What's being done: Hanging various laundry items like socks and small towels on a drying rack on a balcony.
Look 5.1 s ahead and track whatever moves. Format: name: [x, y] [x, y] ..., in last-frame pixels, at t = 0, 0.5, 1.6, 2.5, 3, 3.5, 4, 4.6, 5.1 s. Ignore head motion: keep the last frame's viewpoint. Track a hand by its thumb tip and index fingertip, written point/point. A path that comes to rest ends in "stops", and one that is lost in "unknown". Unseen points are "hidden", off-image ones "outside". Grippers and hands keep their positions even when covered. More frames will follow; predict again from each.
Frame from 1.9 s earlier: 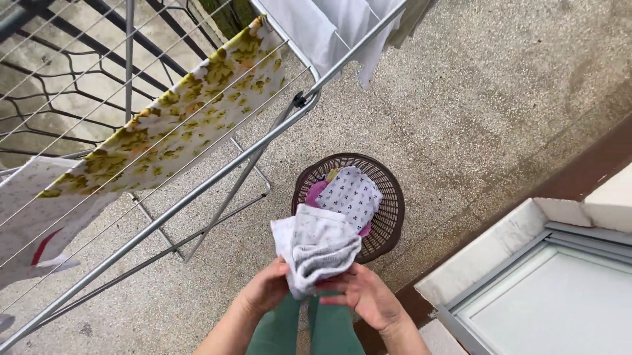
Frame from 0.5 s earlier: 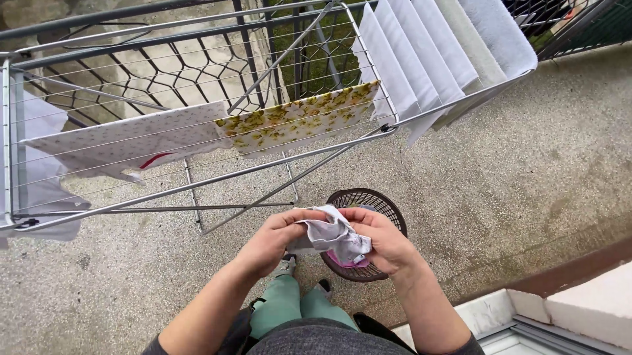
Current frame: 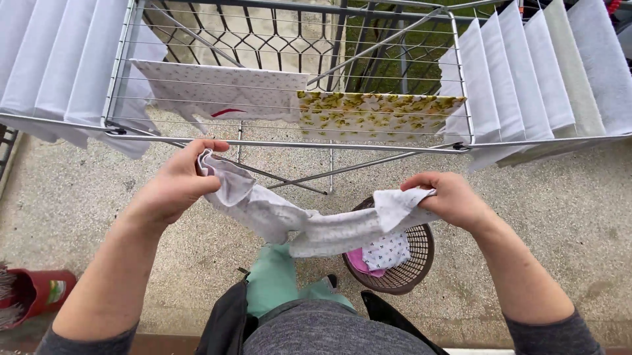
white pants with tiny pale print: [301, 227] [227, 176] [228, 149] [213, 144] [188, 137] [192, 137] [222, 141] [204, 155] [208, 164]
left hand: [212, 193]/[222, 152] [61, 93]/[66, 94] [213, 139]/[210, 148] [164, 156]/[150, 153] [93, 122]/[106, 133] [217, 151]/[223, 158] [240, 151]/[243, 157] [160, 171]/[162, 173] [117, 146]/[115, 146]
right hand: [415, 208]/[400, 191] [373, 133]/[358, 124] [259, 132]/[272, 142] [211, 136]/[227, 149] [199, 127]/[208, 134] [284, 171]/[288, 173] [307, 153]/[310, 159] [285, 179]/[287, 180] [238, 141]/[236, 139]

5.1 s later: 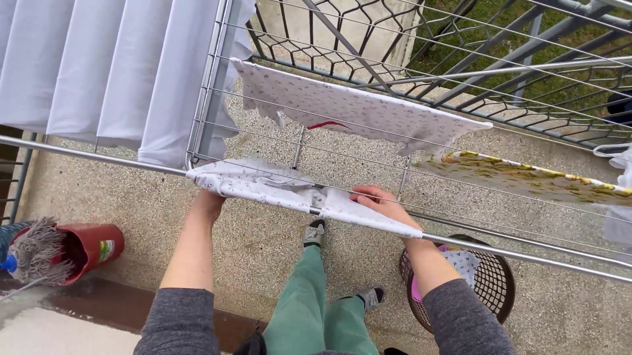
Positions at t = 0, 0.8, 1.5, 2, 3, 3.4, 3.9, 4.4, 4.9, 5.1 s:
white pants with tiny pale print: [296, 195] [302, 226] [258, 162] stops
white pants with dark bow print: [461, 266] [461, 266] [461, 266] [461, 266] [464, 277] [517, 301] outside outside outside outside
left hand: [194, 168]/[191, 166] [195, 183]/[187, 184] [311, 239]/[305, 233] [424, 312]/[419, 310] [412, 277]/[405, 272] [449, 293]/[447, 297] outside/[570, 349] outside outside outside
right hand: [357, 201]/[350, 190] [350, 228]/[314, 210] [450, 315]/[447, 307] outside [451, 298]/[449, 301] [497, 306]/[497, 304] outside outside outside outside

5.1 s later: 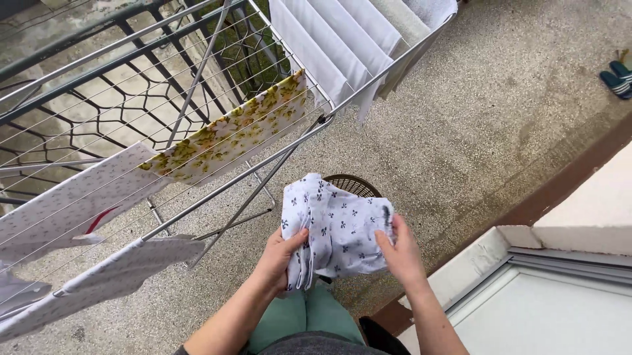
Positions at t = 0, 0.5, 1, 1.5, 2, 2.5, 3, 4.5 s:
white pants with dark bow print: [334, 229] [310, 228] [355, 202] [319, 179] [316, 204] [266, 234] [234, 184] [258, 169]
left hand: [310, 228]/[306, 223] [286, 211]/[297, 212] [320, 214]/[315, 210] [333, 178]/[310, 170] [242, 187]/[240, 178] [61, 226]/[48, 227] unknown
right hand: [371, 231]/[390, 219] [356, 209]/[346, 217] [377, 172]/[352, 157] [309, 195]/[300, 201] [411, 132]/[423, 141] [402, 70]/[409, 67] outside [258, 154]/[278, 156]

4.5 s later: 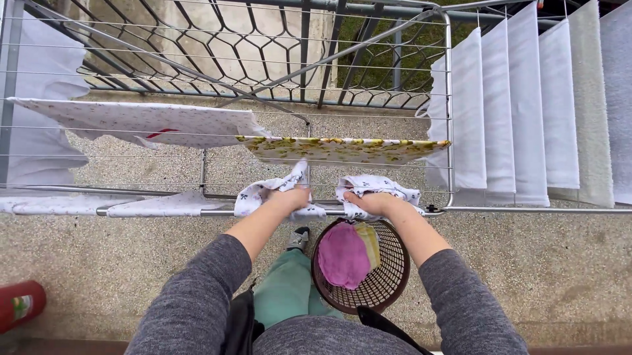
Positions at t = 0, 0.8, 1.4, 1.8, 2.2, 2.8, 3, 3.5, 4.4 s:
white pants with dark bow print: [331, 200] [330, 206] [322, 205] [311, 219] [301, 221] [339, 215] [351, 215] [339, 217] [255, 165]
left hand: [305, 193]/[300, 190] [328, 187]/[305, 184] [241, 228]/[238, 227] [226, 220]/[230, 223] [224, 198]/[207, 196] [354, 207]/[340, 210] [347, 199]/[338, 203] [335, 217]/[328, 214] [378, 274]/[380, 265]
right hand: [345, 199]/[357, 203] [347, 194]/[356, 183] [331, 214]/[339, 210] [321, 206]/[325, 211] [349, 210]/[346, 211] [414, 218]/[413, 224] [434, 206]/[434, 208] [443, 208]/[448, 209] [396, 328]/[395, 327]

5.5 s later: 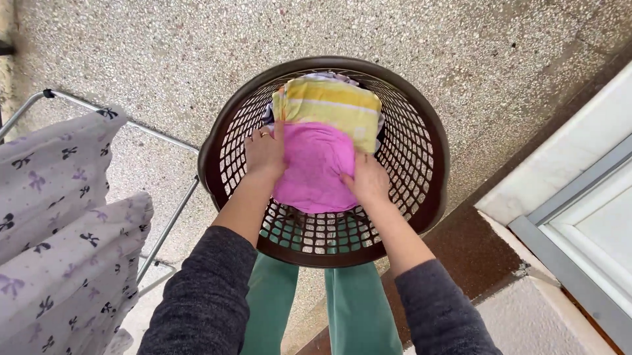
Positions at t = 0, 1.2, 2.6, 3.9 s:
pink cloth: [314, 168] [295, 294] outside hidden
yellow and white striped towel: [329, 108] [287, 183] outside hidden
left hand: [288, 169]/[279, 126] [293, 336]/[289, 345] outside unknown
right hand: [344, 177]/[356, 159] [302, 209]/[312, 198] outside unknown

